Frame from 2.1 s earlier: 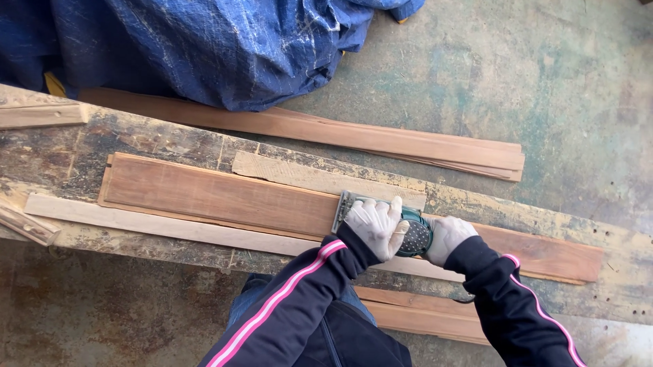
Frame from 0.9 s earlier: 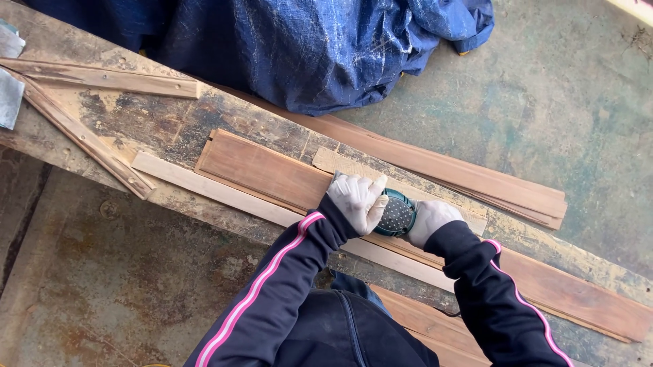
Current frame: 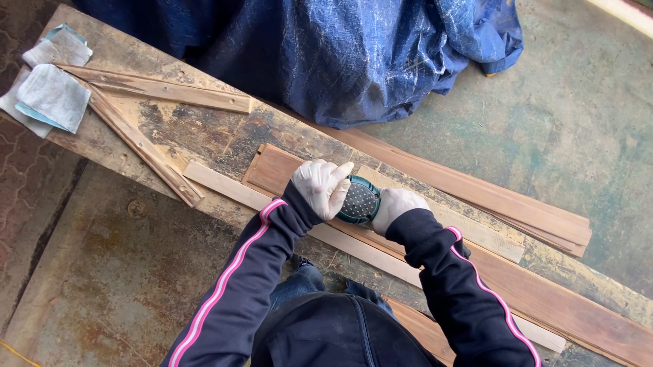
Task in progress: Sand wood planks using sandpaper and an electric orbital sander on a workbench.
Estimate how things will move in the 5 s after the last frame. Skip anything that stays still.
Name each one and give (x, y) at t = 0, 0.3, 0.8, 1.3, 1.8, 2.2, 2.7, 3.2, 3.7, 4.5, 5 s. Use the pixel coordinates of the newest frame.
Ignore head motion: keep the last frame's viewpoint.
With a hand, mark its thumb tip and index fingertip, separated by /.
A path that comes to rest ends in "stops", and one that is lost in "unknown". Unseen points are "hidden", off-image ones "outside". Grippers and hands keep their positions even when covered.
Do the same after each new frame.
teal electric orbital sander: (355, 199) (314, 178) (279, 141) (274, 164) (298, 172) (380, 212) (468, 255) (397, 226) (303, 169) (409, 228) (511, 261)
left hand: (347, 184)/(349, 164) (311, 140)/(304, 152) (269, 93)/(269, 109) (259, 122)/(263, 137) (286, 129)/(284, 144) (377, 174)/(368, 185) (475, 224)/(457, 228) (395, 191)/(385, 197) (290, 125)/(288, 141) (409, 192)/(399, 199) (524, 229)/(503, 232)
right hand: (373, 218)/(384, 211) (329, 199)/(343, 191) (302, 167)/(313, 160) (296, 181)/(306, 178) (320, 190)/(329, 185) (394, 227)/(399, 216) (466, 274)/(482, 267) (405, 247)/(420, 234) (321, 185)/(330, 175) (413, 245)/(424, 236) (507, 279)/(516, 271)

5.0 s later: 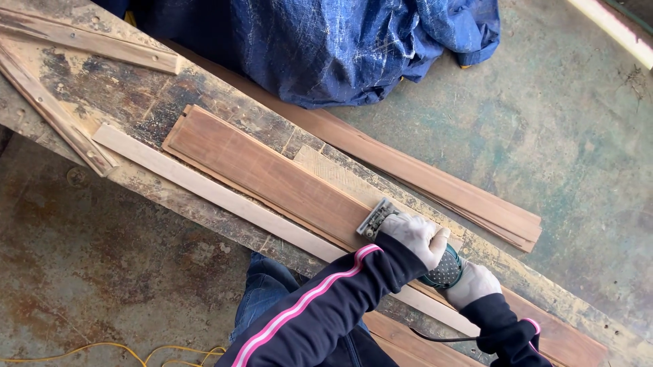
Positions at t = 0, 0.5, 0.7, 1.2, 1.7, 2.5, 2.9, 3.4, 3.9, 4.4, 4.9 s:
teal electric orbital sander: (438, 264) (355, 211) (309, 185) (201, 114) (279, 165) (462, 276) (373, 221) (410, 251) (527, 326) (428, 265) (257, 181)
left hand: (446, 232)/(429, 233) (350, 172)/(339, 181) (298, 141)/(290, 153) (184, 58)/(186, 82) (265, 115)/(265, 127) (476, 244)/(456, 247) (373, 188)/(364, 196) (418, 219)/(409, 223) (552, 301)/(528, 298) (432, 236)/(415, 239) (232, 137)/(233, 149)
right hand: (436, 281)/(447, 274) (362, 232)/(378, 219) (319, 208)/(337, 196) (213, 142)/(237, 127) (289, 188)/(309, 179) (454, 292)/(466, 283) (387, 242)/(391, 222) (426, 274)/(423, 252) (509, 336)/(519, 324) (430, 284)/(440, 269) (275, 201)/(293, 187)

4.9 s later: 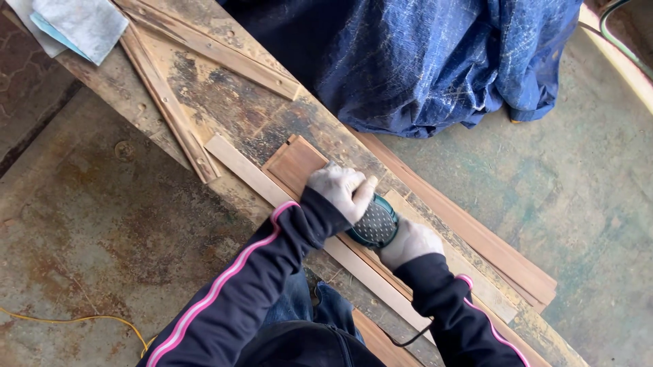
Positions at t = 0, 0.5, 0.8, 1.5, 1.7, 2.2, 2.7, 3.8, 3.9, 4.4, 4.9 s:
teal electric orbital sander: (370, 220) (317, 168) (382, 230) outside outside (499, 365) (402, 275) (388, 262) (417, 288) outside (495, 329)
left hand: (373, 181)/(362, 188) (314, 117)/(306, 133) (389, 191)/(375, 200) outside/(538, 362) outside (523, 351)/(502, 343) (416, 251)/(401, 250) (399, 229)/(386, 230) (434, 261)/(419, 259) outside/(527, 363) (515, 310)/(499, 308)
right hand: (377, 241)/(392, 229) (322, 195)/(343, 181) (381, 250)/(397, 239) outside outside outside/(494, 355) (403, 294)/(416, 278) (384, 280)/(405, 269) (411, 304)/(429, 294) outside (496, 343)/(495, 329)

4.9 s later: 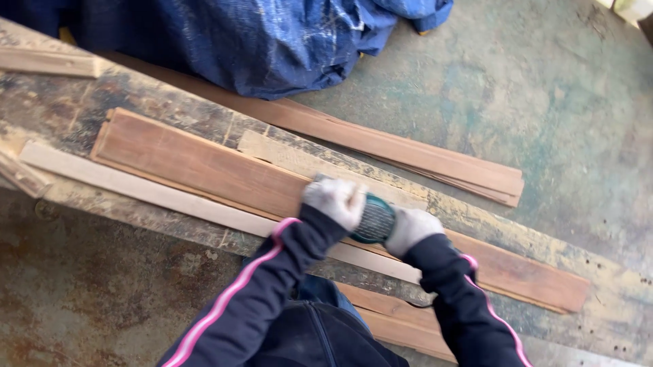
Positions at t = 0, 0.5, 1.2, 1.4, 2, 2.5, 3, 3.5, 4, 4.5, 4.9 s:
teal electric orbital sander: (369, 217) (345, 219) (527, 299) (503, 293) (307, 219) (92, 131) (115, 155) (74, 148) (125, 175) (216, 206) (51, 156)
left hand: (362, 187)/(355, 194) (332, 182)/(335, 184) (540, 268)/(518, 275) (523, 269)/(498, 278) (282, 178)/(283, 191) (52, 77)/(73, 102) (61, 93)/(83, 124) (21, 93)/(46, 123) (68, 119)/(89, 144) (165, 156)/(180, 171) outside/(28, 131)
right hand: (384, 231)/(386, 220) (372, 238)/(371, 234) (513, 313)/(518, 299) (492, 308)/(495, 292) (333, 234)/(340, 222) (114, 152)/(140, 141) (141, 180)/(170, 168) (97, 172)/(129, 155) (154, 196)/(181, 180) (247, 228)/(269, 218) (79, 175)/(106, 160)

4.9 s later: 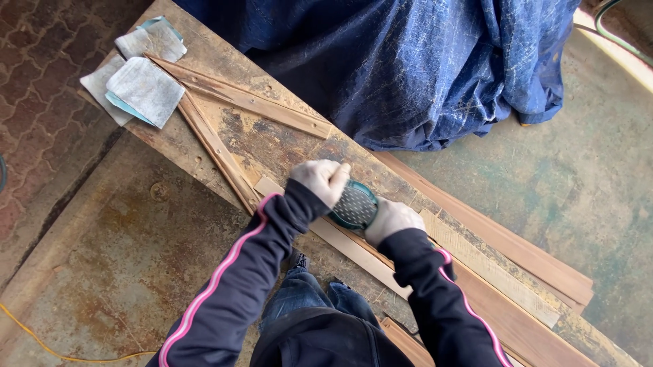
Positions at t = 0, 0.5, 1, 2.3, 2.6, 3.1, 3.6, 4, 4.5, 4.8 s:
teal electric orbital sander: (352, 205) (365, 203) (462, 271) (472, 299) (467, 291) (414, 249) (522, 318) outside outside outside
left hand: (347, 165)/(341, 182) (363, 161)/(353, 178) (470, 234)/(455, 241) (482, 271)/(471, 272) (479, 266)/(465, 270) (413, 211)/(412, 219) (534, 283)/(524, 285) (628, 358)/(606, 350) outside outside
right hand: (369, 225)/(375, 213) (373, 224)/(386, 216) (456, 288)/(475, 287) (474, 321)/(475, 304) (476, 315)/(475, 297) (432, 280)/(430, 274) (534, 345)/(529, 341) outside outside outside

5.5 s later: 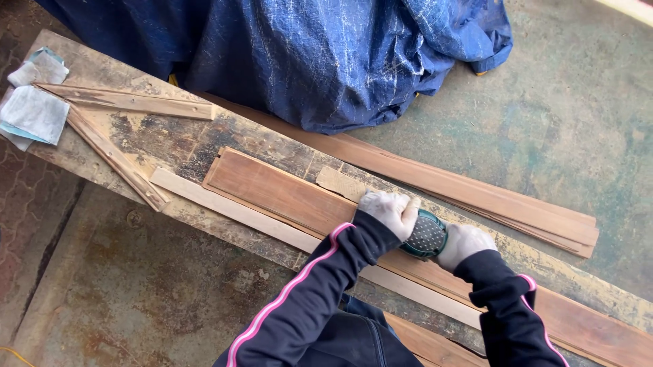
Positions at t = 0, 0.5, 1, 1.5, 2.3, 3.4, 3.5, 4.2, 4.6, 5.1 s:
teal electric orbital sander: (421, 232) (339, 194) (368, 198) (548, 284) (599, 357) (295, 210) (294, 208) (502, 302) (442, 262) (309, 202)
left hand: (416, 201)/(406, 209) (329, 160)/(328, 167) (361, 159)/(359, 168) (564, 254)/(545, 257) (621, 331)/(593, 329) (280, 176)/(280, 188) (278, 174)/(278, 185) (501, 271)/(485, 276) (437, 232)/(429, 239) (297, 168)/(294, 180)
right hand: (431, 250)/(441, 240) (355, 208)/(360, 200) (390, 218)/(391, 216) (555, 300)/(550, 292) outside/(593, 350) (317, 227)/(324, 216) (315, 225)/(324, 215) (510, 321)/(519, 306) (448, 282)/(465, 267) (322, 222)/(338, 200)

